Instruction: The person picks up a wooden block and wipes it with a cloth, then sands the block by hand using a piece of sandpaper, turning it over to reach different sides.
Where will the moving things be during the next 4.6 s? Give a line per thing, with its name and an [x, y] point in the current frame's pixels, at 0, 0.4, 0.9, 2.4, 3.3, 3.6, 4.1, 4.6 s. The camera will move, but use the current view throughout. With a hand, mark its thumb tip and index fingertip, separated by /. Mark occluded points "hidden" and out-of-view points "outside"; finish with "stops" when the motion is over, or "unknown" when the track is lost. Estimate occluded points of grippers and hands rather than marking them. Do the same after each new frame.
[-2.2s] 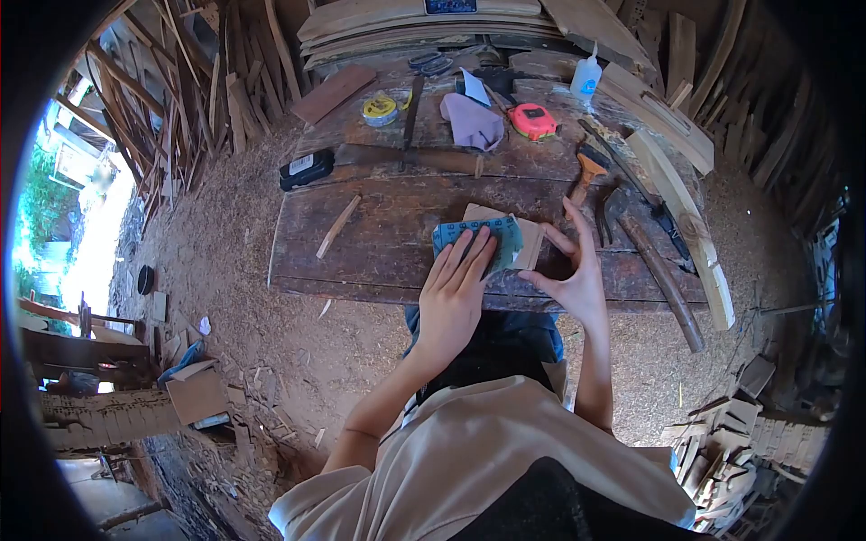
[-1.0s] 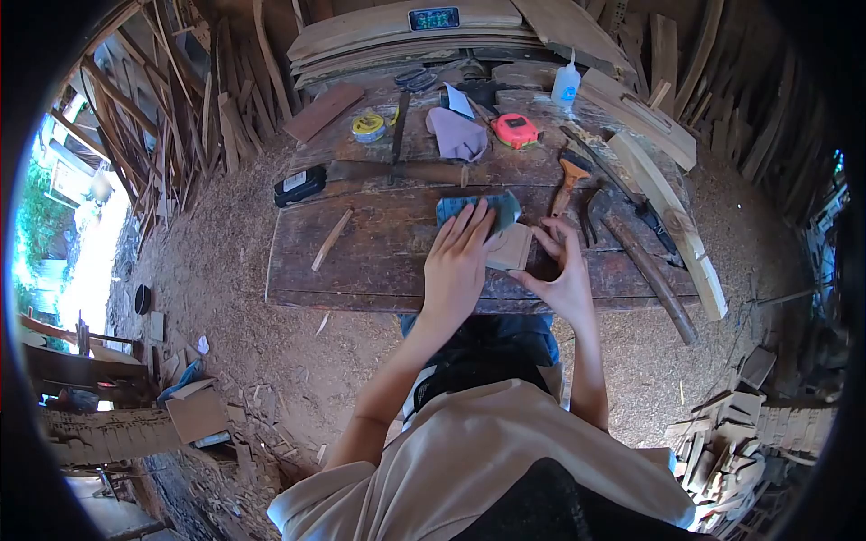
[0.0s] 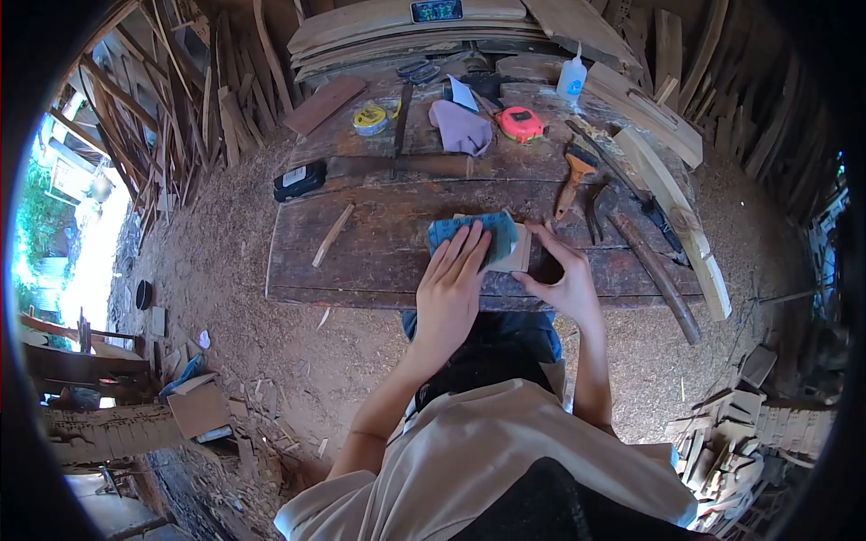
blue-green sandpaper sheet: [474, 234] [475, 199] [469, 243] [474, 217] [474, 215] [475, 216] [484, 210] [484, 227]
left hand: [480, 268]/[485, 236] [484, 227]/[488, 200] [475, 281]/[479, 246] [480, 249]/[484, 216] [482, 249]/[483, 217] [482, 252]/[484, 218] [491, 240]/[493, 210] [489, 264]/[492, 229]
right hand: [520, 278]/[528, 226] [514, 274]/[529, 217] [488, 274]/[513, 206] [486, 273]/[541, 181] [486, 273]/[540, 181] stops

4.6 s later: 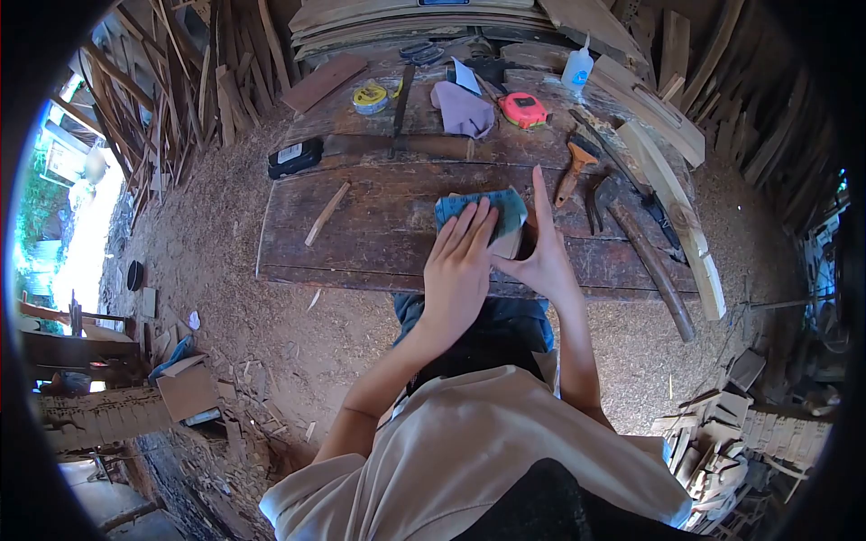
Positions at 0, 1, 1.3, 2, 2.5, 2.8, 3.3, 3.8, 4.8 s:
blue-green sandpaper sheet: [483, 210] [477, 216] [475, 201] [480, 192] [479, 216] [484, 185] [482, 201] [483, 225] [479, 184]
left hand: [487, 248]/[491, 213] [482, 251]/[487, 217] [483, 236]/[485, 203] [489, 225]/[490, 193] [482, 251]/[488, 216] [492, 219]/[494, 188] [487, 236]/[492, 202] [488, 263]/[493, 227] [492, 215]/[490, 186]

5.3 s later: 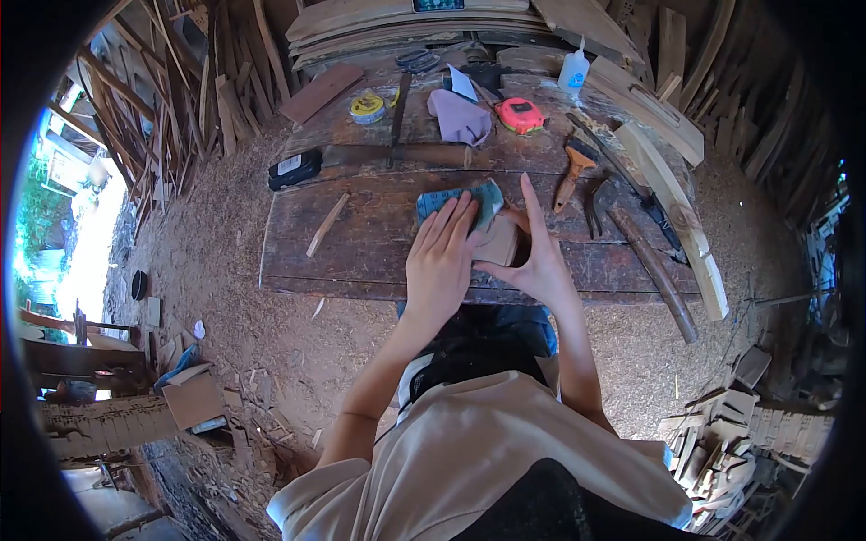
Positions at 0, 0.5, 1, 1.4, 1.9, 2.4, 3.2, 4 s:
blue-green sandpaper sheet: [461, 203] [451, 221] [459, 223] [460, 194] [460, 213] [474, 238] [460, 208] [456, 189]
left hand: [472, 237]/[471, 203] [460, 255]/[461, 225] [471, 256]/[468, 222] [472, 221]/[474, 196] [474, 246]/[470, 215] [480, 274]/[482, 239] [468, 238]/[470, 210] [466, 216]/[467, 188]

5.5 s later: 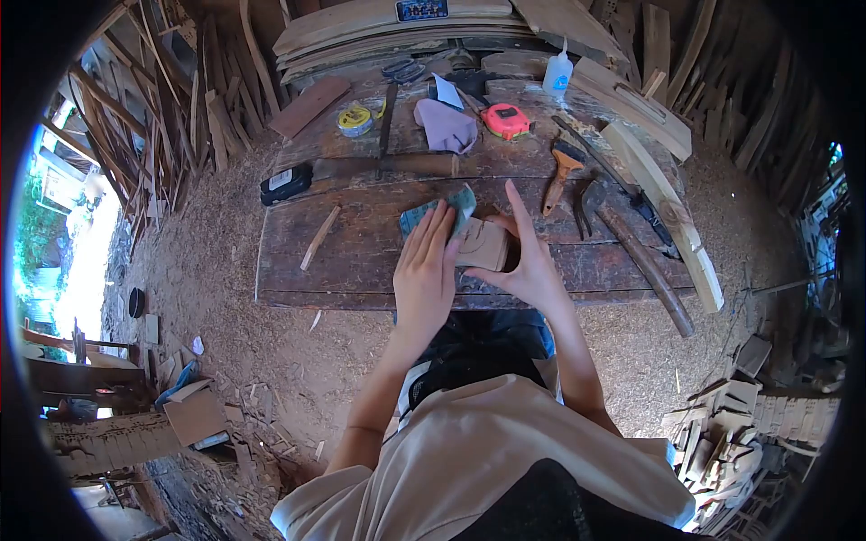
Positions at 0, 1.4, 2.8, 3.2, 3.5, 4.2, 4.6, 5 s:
blue-green sandpaper sheet: [440, 212] [480, 223] [483, 206] [476, 195] [484, 229] [472, 214] [469, 223] [456, 185]
small wooden block: [472, 242] [452, 232] [451, 230] [450, 230] [450, 230] [447, 232] [447, 228] [455, 231]
left hand: [454, 243]/[448, 211] [496, 258]/[492, 225] [500, 241]/[492, 207] [494, 228]/[486, 195] [503, 266]/[491, 227] [489, 249]/[480, 214] [487, 258]/[478, 221] [476, 209]/[465, 183]
right hand: [469, 274]/[512, 182] [494, 255]/[524, 180] [494, 248]/[545, 173] [494, 250]/[543, 177] [496, 255]/[544, 174] [485, 258]/[536, 177] [483, 257]/[536, 177] [479, 259]/[529, 178]

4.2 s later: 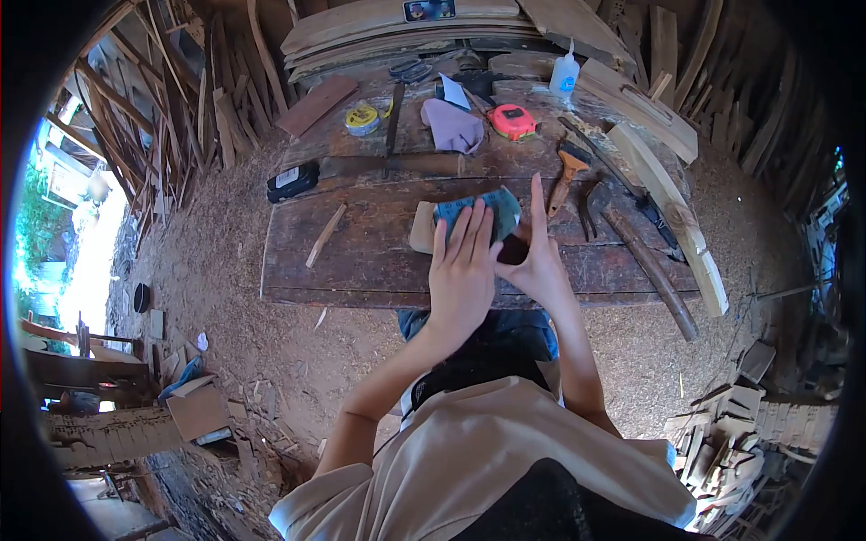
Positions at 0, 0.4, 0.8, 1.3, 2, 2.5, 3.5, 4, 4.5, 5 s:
blue-green sandpaper sheet: [478, 214] [474, 223] [461, 185] [424, 185] [430, 201] [437, 209] [494, 208] [478, 196] [433, 198] [460, 197]
small wooden block: [452, 231] [452, 227] [460, 230] [455, 234] [459, 238] [472, 238] [465, 228] [466, 228] [471, 230] [476, 232]
left hand: [494, 249]/[485, 214] [492, 258]/[483, 221] [481, 209]/[471, 183] [433, 218]/[433, 187] [440, 233]/[440, 201] [453, 242]/[448, 210] [499, 242]/[499, 211] [495, 224]/[490, 198] [450, 225]/[443, 196] [475, 230]/[472, 202]
right hand: [489, 258]/[542, 178] [488, 256]/[541, 177] [484, 259]/[534, 178] [490, 263]/[491, 209] [483, 262]/[498, 204] [490, 261]/[500, 218] [494, 263]/[504, 221] [495, 256]/[506, 213] stops

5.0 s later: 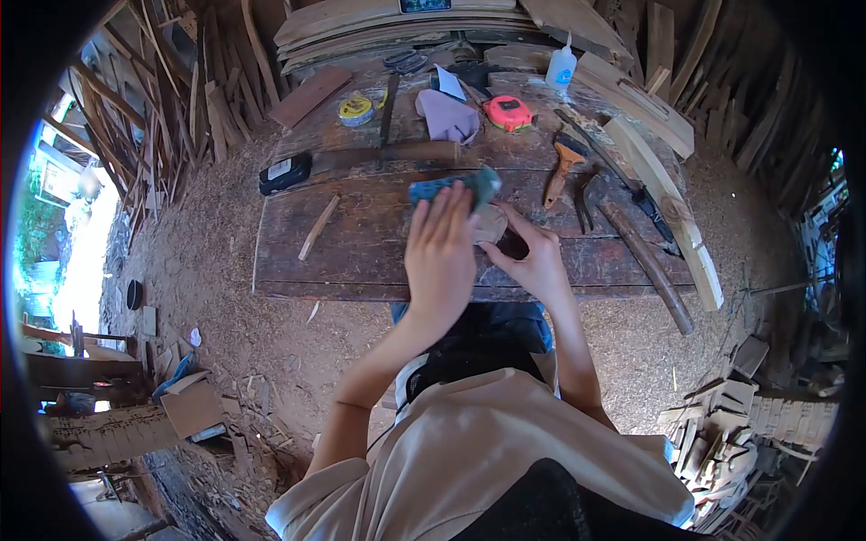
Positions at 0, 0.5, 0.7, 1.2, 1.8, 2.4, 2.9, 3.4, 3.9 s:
blue-green sandpaper sheet: [456, 188] [497, 194] [423, 180] [490, 200] [505, 201] [482, 196] [483, 181] [533, 206] [527, 207]
small wooden block: [472, 223] [460, 218] [464, 221] [459, 219] [456, 220] [512, 221] [505, 222] [500, 224] [494, 224]
left hand: [472, 222]/[469, 193] [509, 227]/[508, 200] [446, 207]/[441, 181] [502, 234]/[502, 204] [516, 235]/[513, 204] [479, 226]/[479, 198] [487, 212]/[480, 179] [530, 254]/[554, 216] [520, 250]/[546, 215]
right hand: [486, 248]/[499, 199] [494, 253]/[500, 212] [486, 246]/[497, 199] [494, 248]/[501, 222] [499, 253]/[502, 230] [509, 243]/[543, 209] [488, 247]/[503, 208] [496, 257]/[501, 227] [492, 255]/[495, 230]

